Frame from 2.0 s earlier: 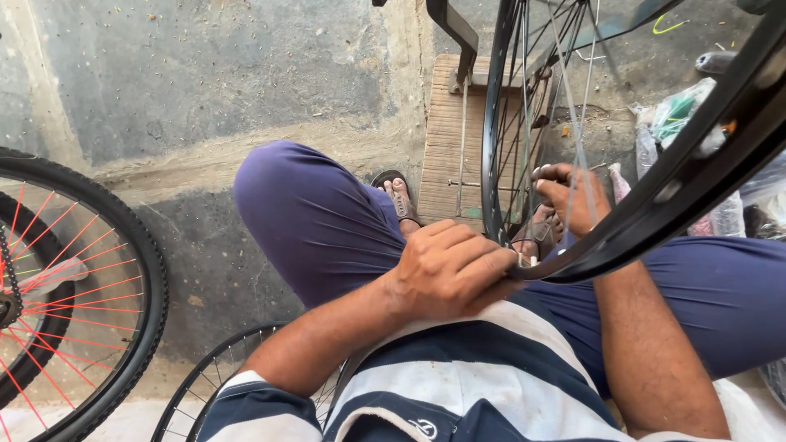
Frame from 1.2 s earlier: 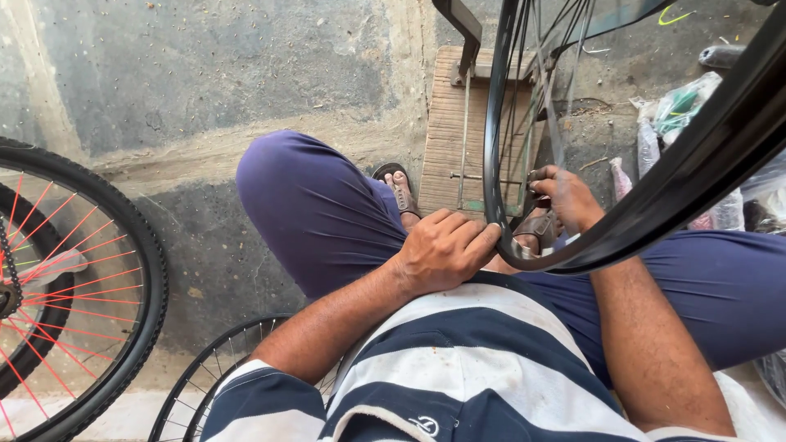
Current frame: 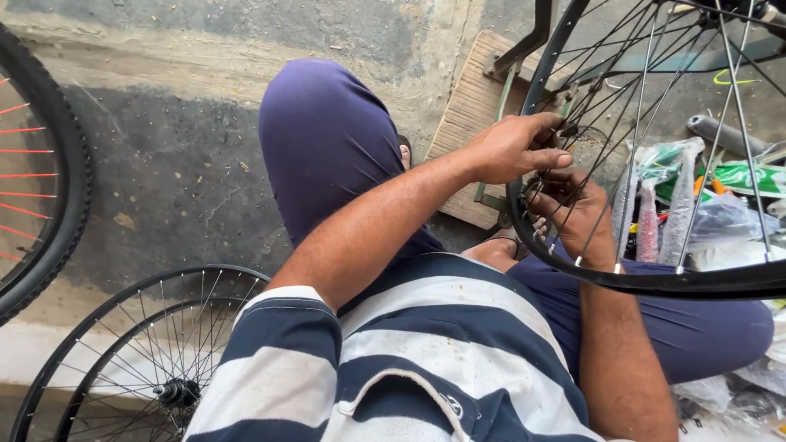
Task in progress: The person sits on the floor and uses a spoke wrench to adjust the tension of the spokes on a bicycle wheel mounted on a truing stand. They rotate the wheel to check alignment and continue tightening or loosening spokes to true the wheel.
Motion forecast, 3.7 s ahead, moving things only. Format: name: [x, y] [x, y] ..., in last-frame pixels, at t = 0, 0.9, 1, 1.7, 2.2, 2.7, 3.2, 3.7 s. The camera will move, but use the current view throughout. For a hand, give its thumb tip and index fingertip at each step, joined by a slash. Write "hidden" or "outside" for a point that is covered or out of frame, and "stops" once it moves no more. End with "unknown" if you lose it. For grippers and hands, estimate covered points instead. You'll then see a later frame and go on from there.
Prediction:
black spoked bicycle wheel without tire: [663, 123] [676, 116] [667, 117] [662, 126] [667, 120] [671, 117] [680, 110] [723, 60]
small round metal spoke wrench: [536, 187] [539, 204] [540, 213] [526, 189] [537, 181] [535, 195] [538, 212] [536, 202]
left hand: [569, 161]/[559, 118] [580, 161]/[566, 131] [577, 142]/[563, 113] [570, 163]/[553, 98] [565, 162]/[550, 95] [562, 166]/[557, 109] [545, 200]/[535, 173] [544, 199]/[547, 178]
right hand: [538, 197]/[543, 178] [537, 217]/[544, 204] [548, 219]/[555, 204] [531, 193]/[533, 169] [515, 181]/[530, 176] [538, 193]/[536, 176] [545, 214]/[557, 187] [531, 228]/[535, 225]

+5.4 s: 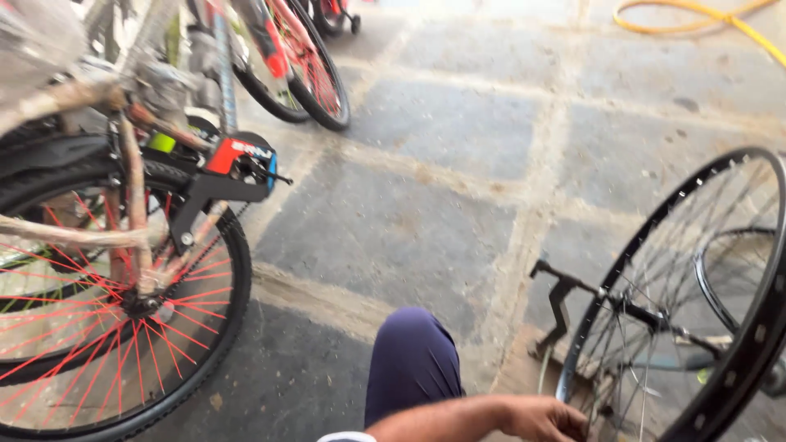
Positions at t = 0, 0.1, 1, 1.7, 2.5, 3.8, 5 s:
black spoked bicycle wheel without tire: [682, 313] [677, 312] [693, 399] [687, 425] [692, 400] [675, 436] outside
left hand: outside outside/[583, 440] [583, 437]/[585, 433] outside outside outside outside

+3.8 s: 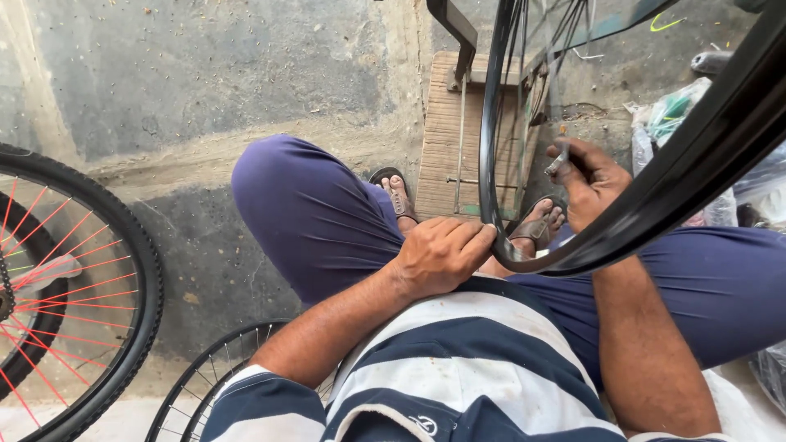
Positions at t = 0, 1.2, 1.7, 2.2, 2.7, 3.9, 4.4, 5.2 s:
black spoked bicycle wheel without tire: [614, 104] [608, 117] [610, 115] [614, 106] [619, 81] [630, 80] [632, 80] [619, 90]
small round metal spoke wrench: [558, 161] [558, 163] [557, 162] [542, 164] [516, 171] [521, 178] [520, 186] [526, 151]
left hand: [483, 247]/[490, 226] [484, 244]/[481, 232] [493, 251]/[493, 233] [494, 227]/[495, 206] [526, 138]/[517, 113] [530, 139]/[518, 114] [527, 139]/[516, 115] [519, 209]/[520, 184]
right hand: [562, 163]/[558, 141] [563, 162]/[561, 141] [563, 161]/[560, 140] [547, 175]/[540, 150] [527, 174]/[522, 156] [524, 179]/[530, 167] [520, 185]/[521, 171] [507, 173]/[505, 152]

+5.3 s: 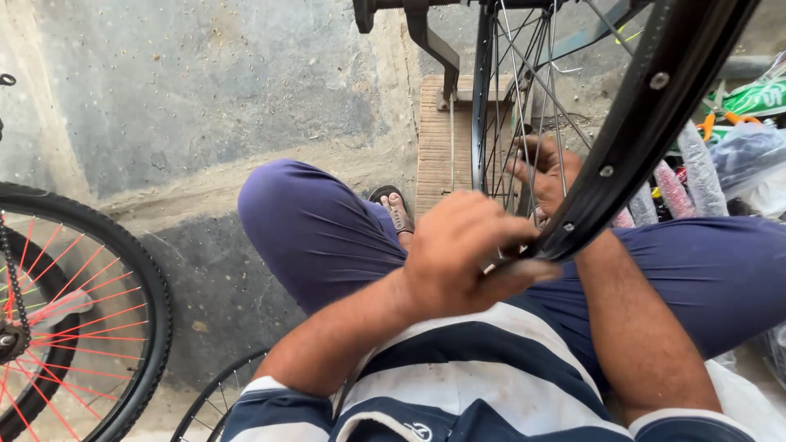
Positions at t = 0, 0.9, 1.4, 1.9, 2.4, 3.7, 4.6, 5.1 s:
black spoked bicycle wheel without tire: [583, 98] [589, 110] [590, 112] [591, 114] [591, 106] [585, 66] [569, 88] [570, 94]
small round metal spoke wrench: [516, 157] [530, 148] [529, 146] [527, 148] [502, 183] [525, 218] [517, 195] [518, 203]
left hand: [528, 275]/[517, 237] [459, 196]/[461, 198] [458, 197]/[463, 185] [460, 219]/[464, 211] [474, 211]/[474, 204] [520, 227]/[541, 214] [508, 198]/[519, 181] [500, 202]/[522, 175]
right hand: [510, 167]/[513, 147] [522, 158]/[532, 138] [521, 158]/[531, 136] [523, 158]/[533, 137] [505, 187]/[504, 167] [535, 255]/[539, 244] [536, 251]/[545, 237] [546, 250]/[555, 238]

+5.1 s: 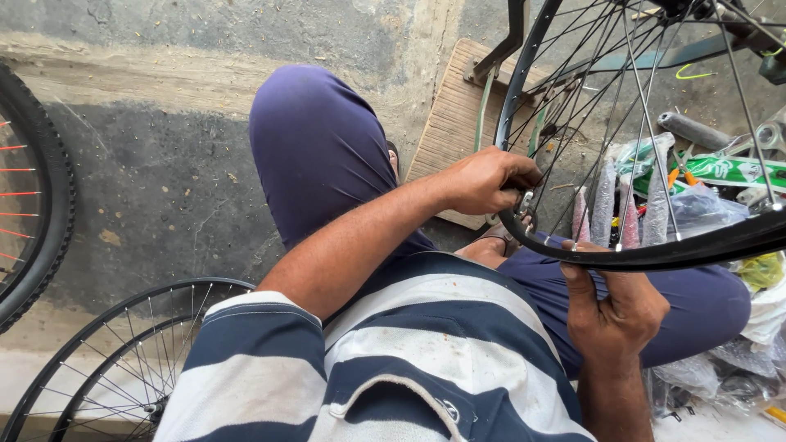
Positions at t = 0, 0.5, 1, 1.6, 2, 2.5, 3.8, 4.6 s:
black spoked bicycle wheel without tire: [651, 117] [648, 115] [679, 88] [658, 114] [652, 121] [636, 133] [639, 135] [632, 135]
small round metal spoke wrench: [526, 201] [527, 204] [535, 213] [521, 208] [519, 188] [498, 176] [487, 171] [544, 142]
left hand: [510, 196]/[537, 176] [533, 215]/[532, 189] [538, 218]/[557, 200] [530, 150]/[536, 133] [537, 165]/[541, 154] [516, 149]/[520, 138] [492, 258]/[506, 240] [488, 242]/[493, 227]
right hand: [566, 255]/[577, 247] [557, 256]/[572, 245] [560, 258]/[567, 245] [535, 216]/[533, 192] [513, 195]/[524, 173] [495, 179]/[504, 157] [486, 181]/[486, 162] [546, 146]/[552, 130]

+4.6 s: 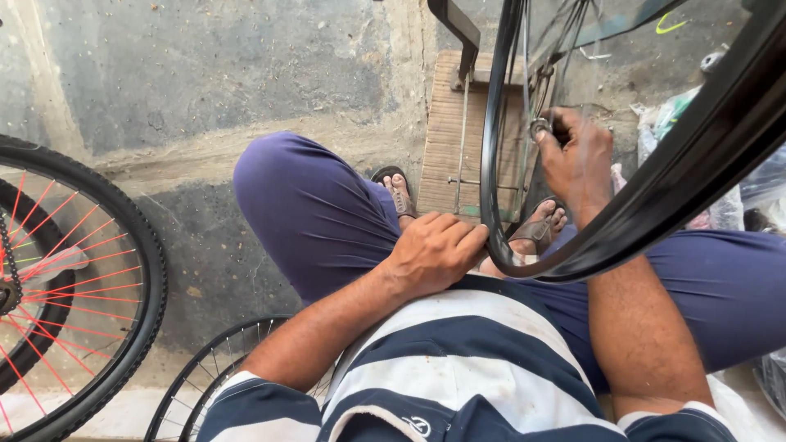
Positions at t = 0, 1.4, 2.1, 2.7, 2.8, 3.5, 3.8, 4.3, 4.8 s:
small round metal spoke wrench: [540, 129] [542, 132] [542, 132] [542, 133] [539, 134] [539, 133] [539, 133] [541, 133] [502, 172]
left hand: [485, 249]/[485, 233] [482, 250]/[483, 229] [488, 256]/[488, 232] [514, 280]/[505, 253] [518, 290]/[507, 262] [465, 183]/[462, 186] [464, 179]/[466, 182] [476, 239]/[475, 222] [486, 253]/[487, 227]
right hand: [544, 132]/[546, 114] [544, 136]/[550, 118] [546, 136]/[550, 119] [544, 136]/[548, 120] [544, 135]/[548, 121] [542, 139]/[547, 120] [542, 138]/[548, 118] [544, 137]/[547, 121] [511, 175]/[511, 158]

